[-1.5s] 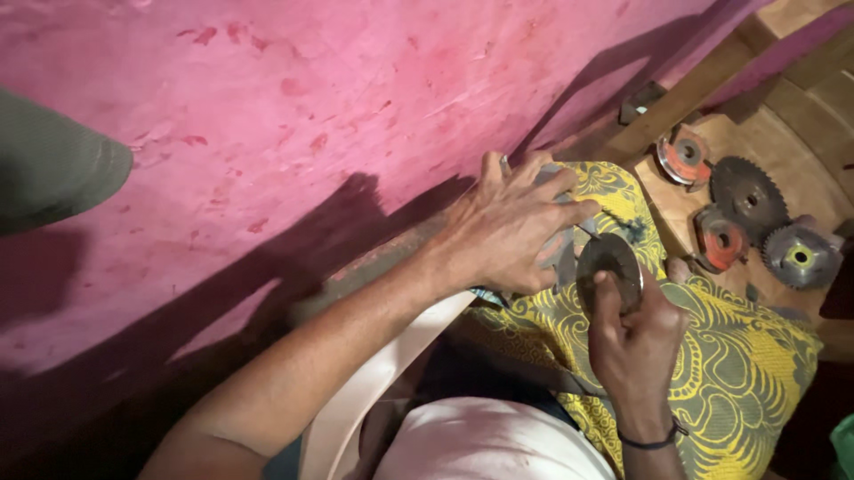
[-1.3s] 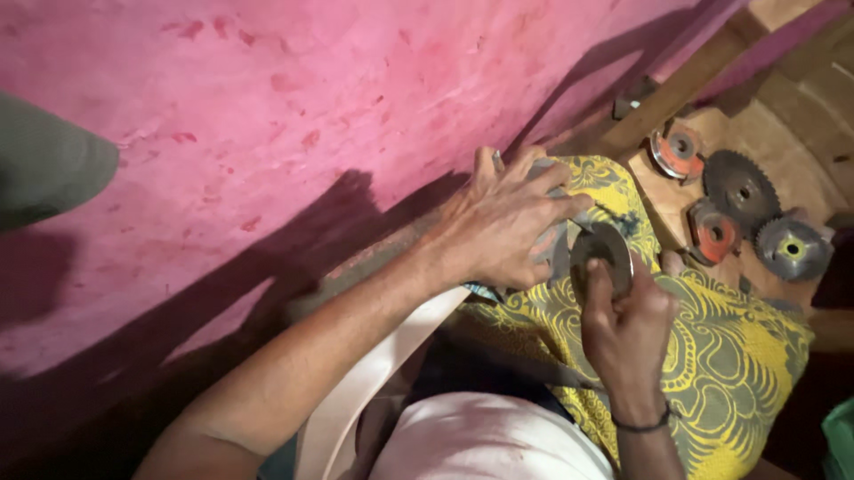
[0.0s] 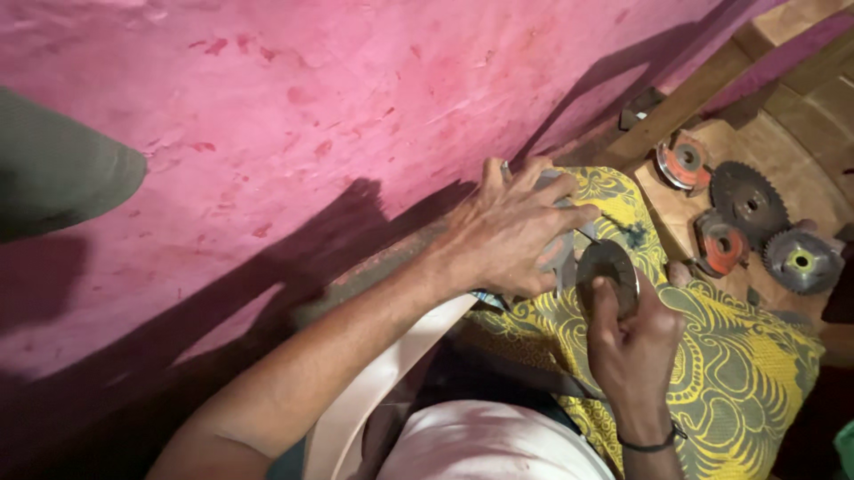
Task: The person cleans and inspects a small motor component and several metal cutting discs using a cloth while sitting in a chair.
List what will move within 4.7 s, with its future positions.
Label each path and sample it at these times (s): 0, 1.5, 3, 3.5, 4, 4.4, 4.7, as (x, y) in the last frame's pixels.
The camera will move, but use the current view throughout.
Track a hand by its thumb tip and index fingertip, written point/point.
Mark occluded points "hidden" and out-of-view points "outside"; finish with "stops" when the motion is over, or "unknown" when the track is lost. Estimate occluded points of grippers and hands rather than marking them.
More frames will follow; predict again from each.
thin round grinding disc: (607, 281) (606, 273) (603, 264) (610, 274) (605, 270) (609, 282) (607, 280)

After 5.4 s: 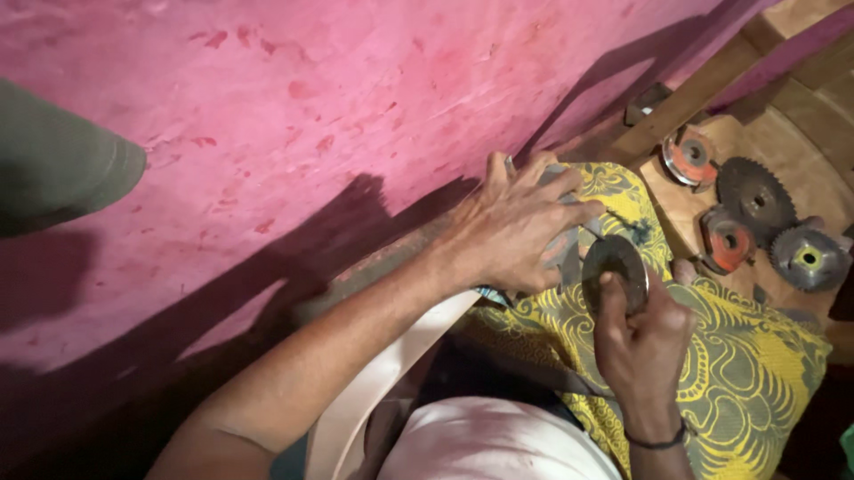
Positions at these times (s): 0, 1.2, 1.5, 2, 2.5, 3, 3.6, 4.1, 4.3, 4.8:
thin round grinding disc: (615, 277) (607, 275) (605, 271) (606, 266) (607, 279) (604, 259) (604, 261) (602, 274) (600, 263) (608, 280)
left hand: (553, 272)/(597, 206) (544, 262)/(591, 205) (540, 262)/(590, 207) (537, 272)/(589, 210) (545, 268)/(594, 206) (541, 269)/(592, 204) (534, 271)/(588, 206) (542, 265)/(589, 207) stops

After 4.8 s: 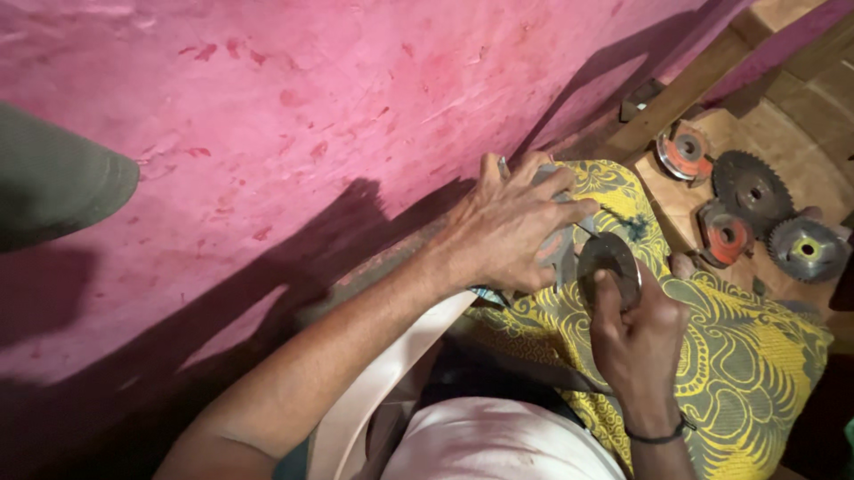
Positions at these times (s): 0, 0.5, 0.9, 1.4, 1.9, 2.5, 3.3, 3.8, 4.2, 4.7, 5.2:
thin round grinding disc: (608, 275) (605, 259) (604, 260) (612, 271) (618, 280) (592, 289) (590, 289) (596, 292) (590, 287) (629, 298) (635, 314)
gray and orange metal cutter head: (543, 228) (541, 221) (540, 222) (547, 222) (550, 227) (538, 254) (544, 269) (548, 250) (557, 207) (563, 233) (570, 221)
left hand: (541, 266)/(589, 205) (543, 270)/(588, 209) (541, 262)/(589, 205) (553, 262)/(595, 204) (550, 273)/(606, 196) (554, 294)/(578, 236) (559, 317)/(582, 266) (569, 270)/(578, 222) (580, 239)/(585, 166) (589, 256)/(601, 218) (596, 236)/(644, 228)
right hand: (603, 267)/(609, 246) (607, 266)/(610, 250) (602, 265)/(607, 246) (605, 265)/(609, 241) (616, 270)/(616, 262) (593, 278)/(584, 271) (592, 282)/(584, 277) (597, 286)/(605, 269) (591, 283)/(599, 264) (646, 273)/(633, 258) (651, 285)/(653, 256)

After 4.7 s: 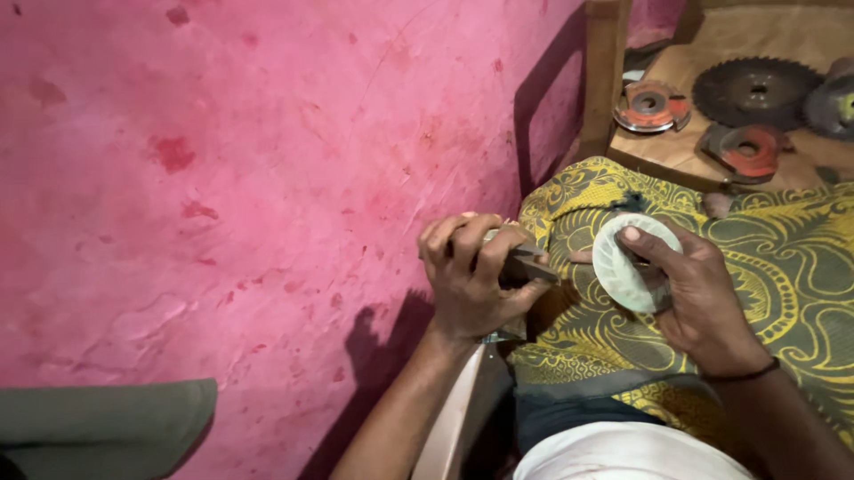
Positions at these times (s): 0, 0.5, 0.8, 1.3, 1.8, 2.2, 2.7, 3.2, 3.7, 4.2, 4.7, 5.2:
thin round grinding disc: (638, 263) (633, 280) (631, 280) (625, 282) (622, 290) (608, 260) (612, 286) (616, 270) (643, 238) (651, 215) (639, 244) (645, 278)
gray and orange metal cutter head: (507, 263) (507, 250) (508, 248) (510, 245) (509, 248) (499, 237) (501, 248) (509, 251) (509, 253) (506, 254) (503, 257) (497, 250)
left hand: (551, 261)/(517, 238) (537, 247)/(561, 220) (549, 257)/(563, 225) (549, 259)/(571, 229) (553, 256)/(575, 235) (562, 270)/(563, 232) (548, 255)/(565, 235) (557, 266)/(564, 235) (553, 276)/(552, 233) (555, 276)/(551, 233) (557, 279)/(547, 235) (538, 270)/(553, 241)
right hand: (630, 235)/(619, 226) (622, 250)/(616, 221) (621, 248)/(616, 222) (613, 249)/(606, 226) (606, 244)/(598, 224) (603, 240)/(596, 224) (602, 244)/(595, 224) (610, 233)/(613, 210) (662, 238)/(654, 193) (664, 230)/(643, 223) (658, 242)/(629, 241) (631, 238)/(613, 216)

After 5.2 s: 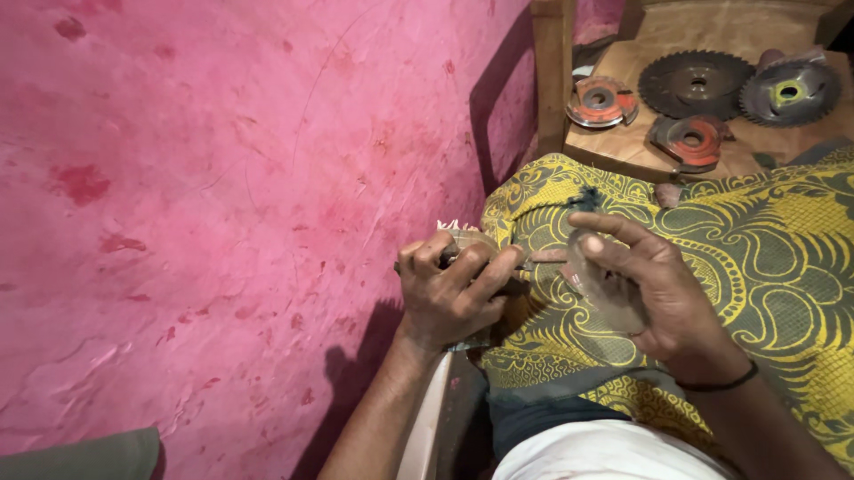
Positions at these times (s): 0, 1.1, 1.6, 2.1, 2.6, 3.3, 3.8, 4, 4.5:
thin round grinding disc: (607, 283) (562, 274) (568, 286) (569, 294) (560, 279) (585, 293) (563, 297) (558, 297) (560, 283)
gray and orange metal cutter head: (462, 264) (455, 256) (458, 258) (460, 265) (455, 262) (472, 279) (458, 275) stops
left hand: (504, 282)/(516, 252) (512, 268)/(519, 245) (509, 262)/(524, 248) (505, 264)/(525, 251) (507, 265)/(523, 247) (523, 283)/(496, 266) (519, 281)/(505, 268) (519, 284)/(508, 264) (514, 277)/(512, 266)
right hand: (591, 244)/(573, 222) (555, 244)/(548, 226) (556, 248)/(550, 228) (559, 243)/(551, 228) (561, 243)/(553, 227) (567, 265)/(566, 235) (544, 272)/(544, 242) (541, 265)/(540, 238) (546, 256)/(542, 235)

